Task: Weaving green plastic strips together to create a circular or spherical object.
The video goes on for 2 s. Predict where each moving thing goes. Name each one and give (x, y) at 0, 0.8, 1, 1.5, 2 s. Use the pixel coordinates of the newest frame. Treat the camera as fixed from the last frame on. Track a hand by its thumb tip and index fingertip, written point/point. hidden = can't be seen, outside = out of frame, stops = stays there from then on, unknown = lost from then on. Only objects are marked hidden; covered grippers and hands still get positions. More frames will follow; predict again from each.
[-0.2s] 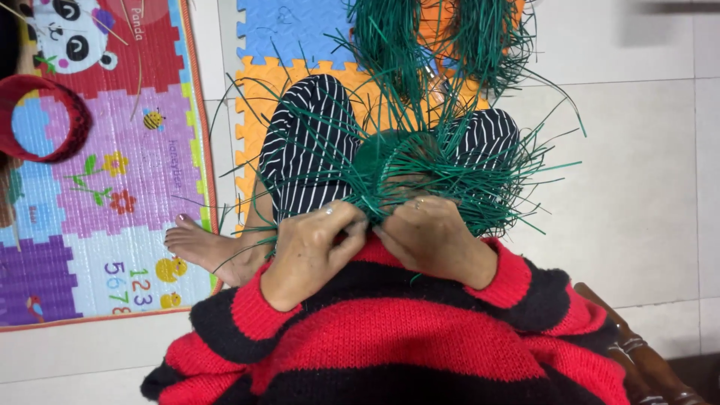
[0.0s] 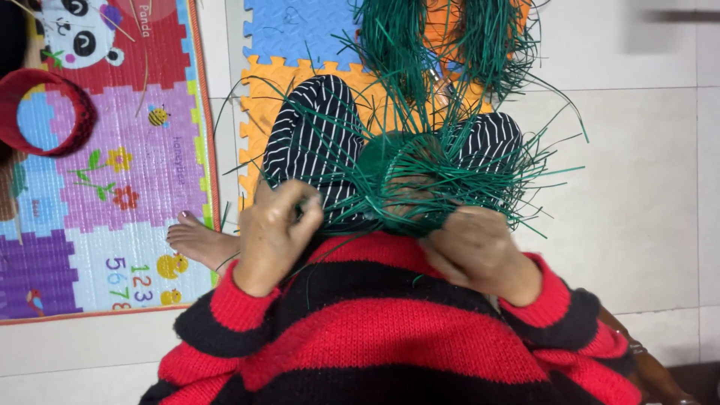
thin green plastic strip: (366, 228) (427, 217) (416, 217) (394, 266) (367, 229)
left hand: (311, 200)/(312, 200) (170, 191)/(169, 192) (273, 221)/(271, 219) (385, 265)/(386, 256) (240, 189)/(239, 190)
right hand: (428, 240)/(435, 245) (648, 174)/(633, 179) (576, 191)/(563, 192) (407, 266)/(396, 280) (500, 239)/(493, 241)

